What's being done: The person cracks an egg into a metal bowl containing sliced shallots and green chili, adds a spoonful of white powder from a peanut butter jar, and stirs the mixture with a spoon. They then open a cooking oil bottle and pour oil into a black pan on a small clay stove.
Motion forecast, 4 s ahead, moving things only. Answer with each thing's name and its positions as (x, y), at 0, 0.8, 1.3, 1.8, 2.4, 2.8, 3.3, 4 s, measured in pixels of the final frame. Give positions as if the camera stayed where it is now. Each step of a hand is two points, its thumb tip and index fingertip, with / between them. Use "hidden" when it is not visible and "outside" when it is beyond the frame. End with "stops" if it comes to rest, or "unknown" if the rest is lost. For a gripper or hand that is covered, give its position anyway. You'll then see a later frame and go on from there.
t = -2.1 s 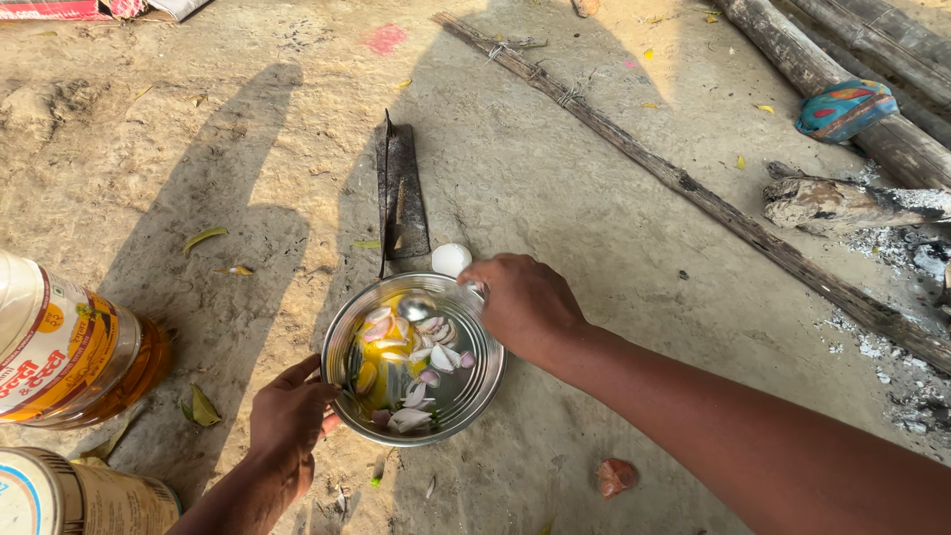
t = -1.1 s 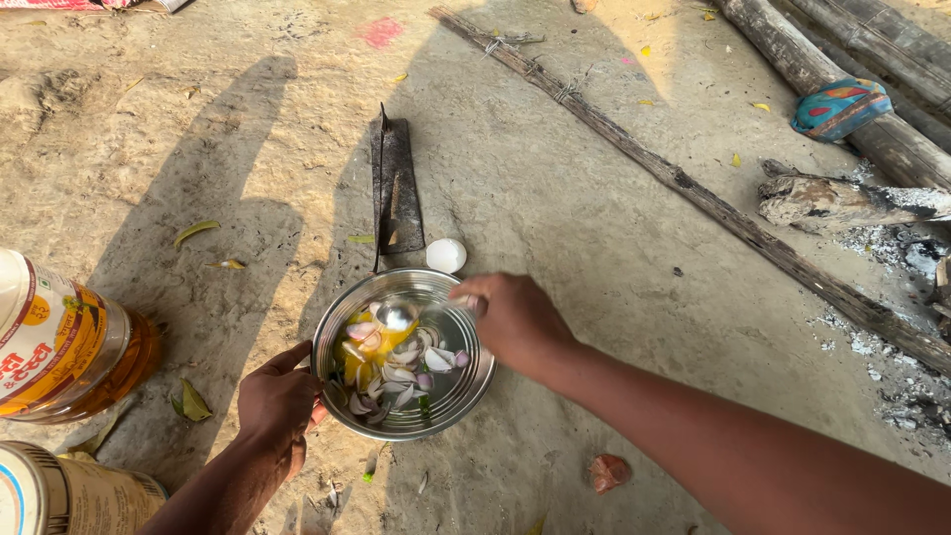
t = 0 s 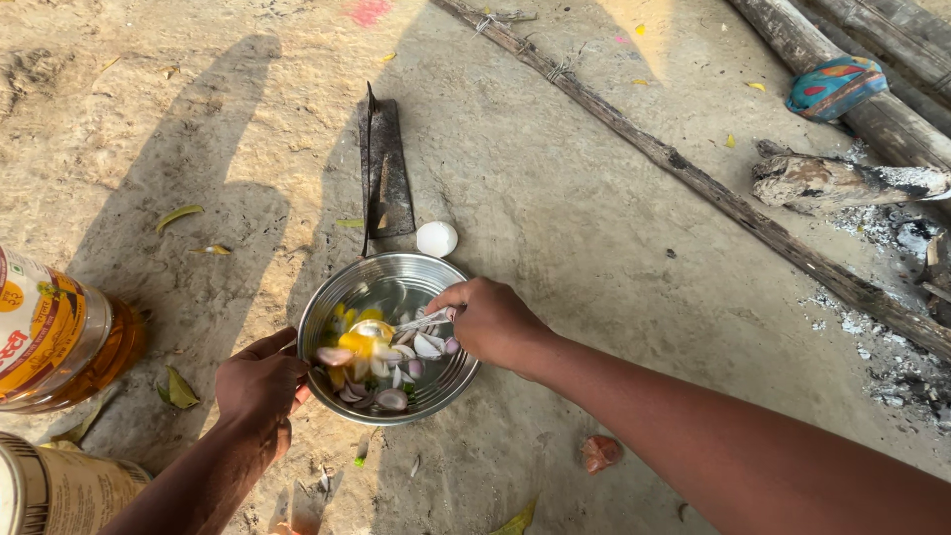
metal spoon: (398, 327) (368, 329) (416, 304) (450, 317) (370, 310) (418, 295) (434, 351) (411, 370)
left hand: (304, 367)/(295, 334) (303, 368)/(300, 333) (310, 365)/(303, 333) (284, 350)/(275, 324) (303, 377)/(294, 331) (303, 373)/(294, 330) (301, 372)/(292, 334) (287, 359)/(284, 336)
right hand: (463, 319)/(433, 310) (449, 319)/(400, 307) (489, 287)/(450, 285) (498, 267)/(464, 281) (427, 305)/(398, 294) (472, 270)/(433, 274) (497, 287)/(445, 306) (469, 322)/(436, 326)

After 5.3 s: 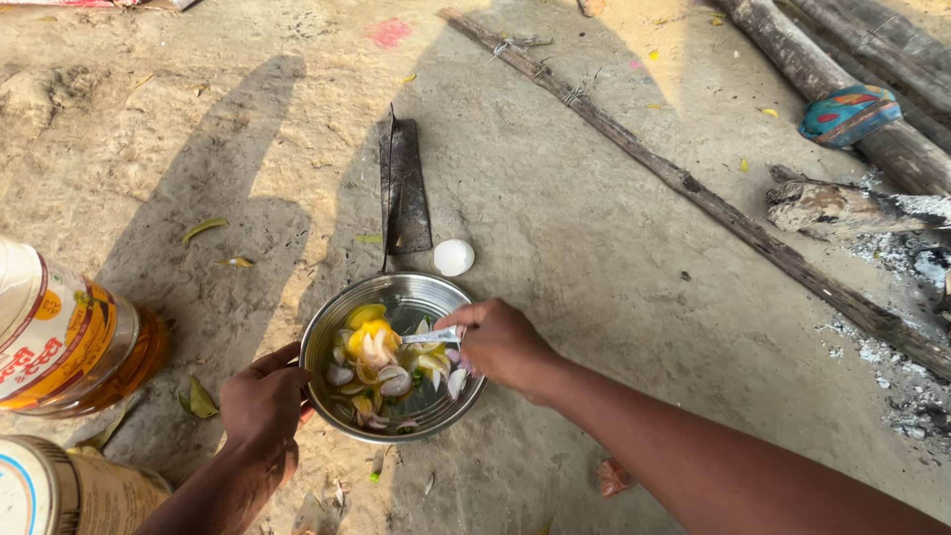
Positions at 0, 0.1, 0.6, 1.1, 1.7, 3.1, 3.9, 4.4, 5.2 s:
round steel bowl: (394, 357) (395, 355) (395, 355) (394, 355) (394, 353) (386, 361) (388, 358) (481, 375) (544, 368)
metal spoon: (409, 340) (419, 303) (400, 311) (418, 326) (434, 327) (417, 300) (402, 330) (503, 335) (581, 348)
left hand: (305, 377)/(303, 351) (306, 375)/(306, 348) (307, 376)/(305, 348) (305, 378)/(304, 351) (307, 372)/(306, 349) (296, 394)/(298, 366) (311, 393)/(303, 360) (405, 399)/(404, 366) (470, 369)/(458, 312)
right hand: (479, 338)/(451, 321) (482, 334)/(452, 311) (456, 329)/(431, 317) (490, 334)/(457, 313) (509, 322)/(477, 318) (465, 319)/(443, 299) (469, 330)/(434, 317) (572, 339)/(540, 323) (667, 366)/(625, 340)

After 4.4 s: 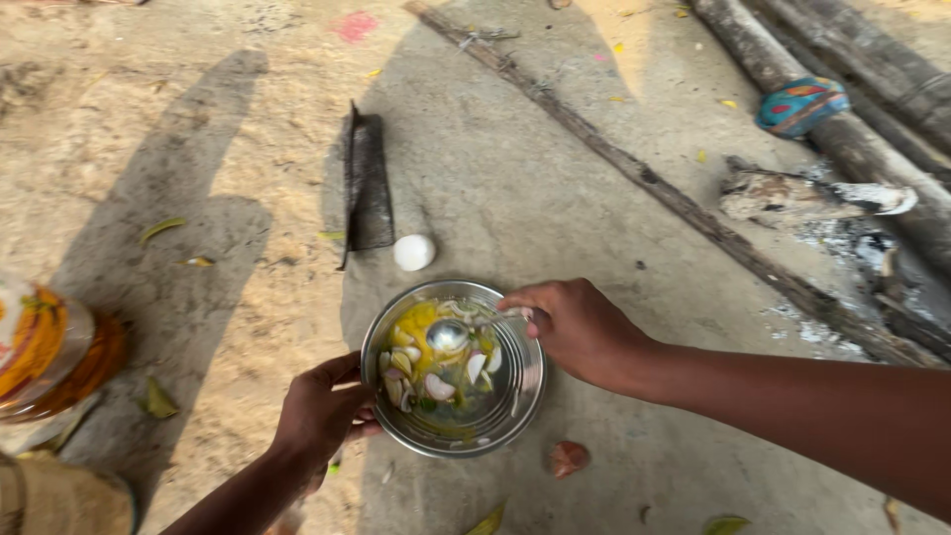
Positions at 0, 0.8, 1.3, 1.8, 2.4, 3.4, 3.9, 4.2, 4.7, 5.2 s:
round steel bowl: (453, 367) (515, 358) (534, 362) (546, 370) (549, 375) (535, 361) (531, 341) (530, 350) stops
metal spoon: (471, 327) (546, 337) (597, 359) (581, 368) (558, 383) (608, 402) (602, 354) (554, 384) (577, 384) (557, 392)
left hand: (376, 393)/(377, 361) (442, 361)/(429, 305) (476, 370)/(462, 320) (471, 362)/(470, 311) (470, 359)/(483, 318) (456, 348)/(457, 304) (458, 360)/(454, 330) (450, 358)/(447, 324) (455, 358)/(451, 321) (456, 357)/(451, 330)
right hand: (538, 329)/(506, 313) (628, 352)/(589, 328) (666, 388)/(640, 368) (662, 412)/(628, 377) (621, 380)/(569, 379) (686, 385)/(648, 374) (673, 394)/(636, 362) (636, 415)/(603, 390) (650, 403)/(604, 384) (645, 411)/(597, 381)

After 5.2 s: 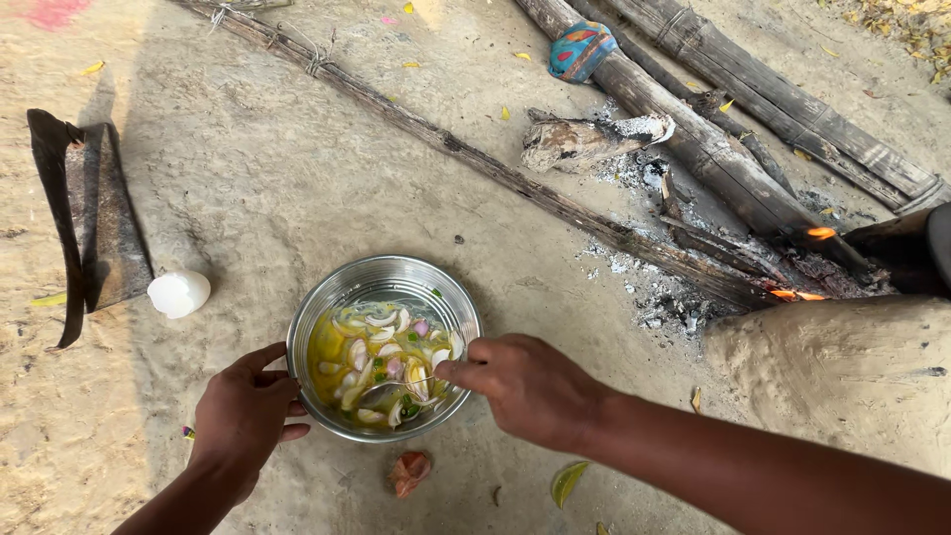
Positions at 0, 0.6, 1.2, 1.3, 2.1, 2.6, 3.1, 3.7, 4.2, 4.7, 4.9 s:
round steel bowl: (385, 348) (385, 346) (374, 349) (362, 353) (284, 377) (254, 370) (248, 361) stops
metal spoon: (403, 386) (395, 384) (351, 364) (335, 368) (244, 398) (268, 369) (284, 361) (267, 345) (281, 349) (298, 317) (296, 335)
left hand: (296, 380)/(288, 351) (292, 383)/(288, 350) (286, 384)/(281, 351) (275, 384)/(266, 352) (192, 419)/(181, 398) (158, 423)/(146, 404) (147, 419)/(134, 399) (149, 420)/(136, 400) (155, 418)/(116, 388) (183, 410)/(140, 351) (174, 417)/(135, 358)
right hand: (491, 376)/(440, 362) (467, 386)/(425, 372) (427, 378)/(386, 351) (398, 381)/(372, 358) (331, 383)/(282, 377) (354, 332)/(302, 338) (371, 343)/(338, 343) (347, 321)/(302, 326) (373, 317)/(332, 328) (376, 303)/(323, 301) (400, 309)/(344, 314)

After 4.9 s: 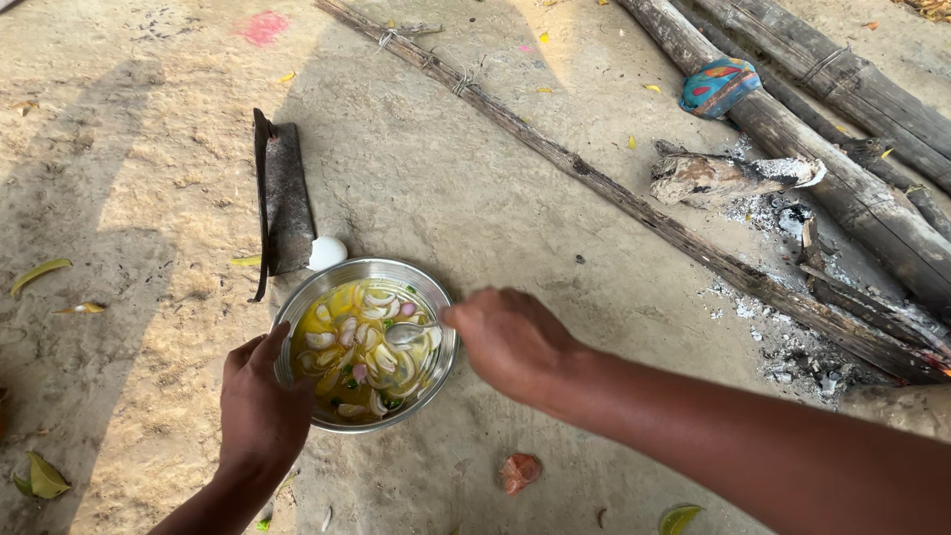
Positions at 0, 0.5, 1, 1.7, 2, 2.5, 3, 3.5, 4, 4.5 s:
metal spoon: (418, 328) (397, 319) (389, 322) (401, 297) (393, 296) (402, 284) (355, 345) (379, 305) (359, 375) (364, 340)
left hand: (303, 381)/(281, 325) (294, 383)/(278, 334) (298, 381)/(282, 334) (296, 386)/(289, 331) (296, 382)/(288, 328) (288, 386)/(280, 335) (268, 399)/(259, 354) (269, 394)/(259, 351) stops
right hand: (515, 321)/(459, 316) (484, 325)/(434, 315) (444, 318)/(414, 308) (472, 294)/(444, 299) (461, 299)/(434, 300) (477, 299)/(435, 279) (405, 333)/(366, 336) (460, 296)/(416, 294) (440, 346)/(400, 350) (438, 353)/(411, 332)

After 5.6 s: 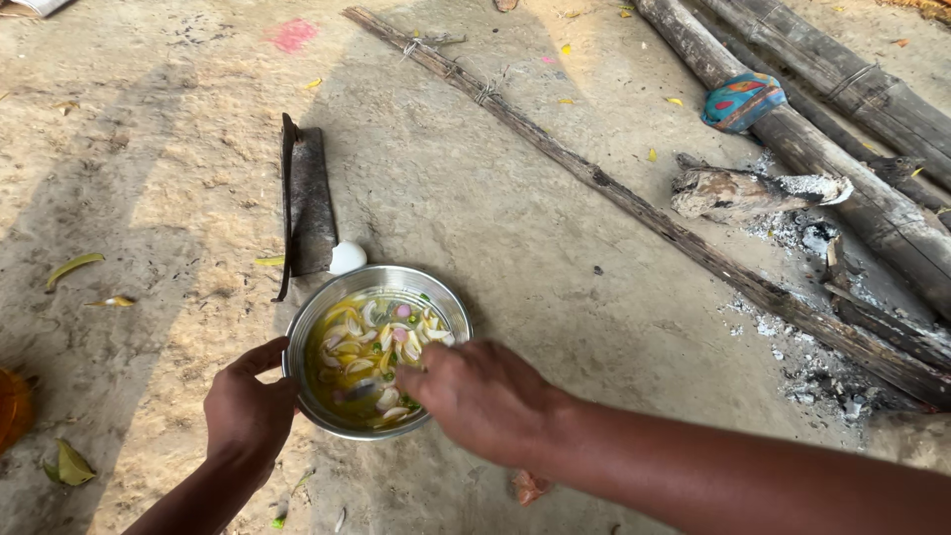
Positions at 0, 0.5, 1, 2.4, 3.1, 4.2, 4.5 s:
metal spoon: (376, 385) (377, 369) (384, 381) (400, 357) (372, 345) (368, 359) (387, 336)
right hand: (448, 381)/(413, 374) (450, 378)/(406, 356) (458, 397)/(426, 377) (481, 349)/(436, 345) (434, 338)/(422, 343) (416, 302)/(431, 315) (449, 314)/(431, 321)

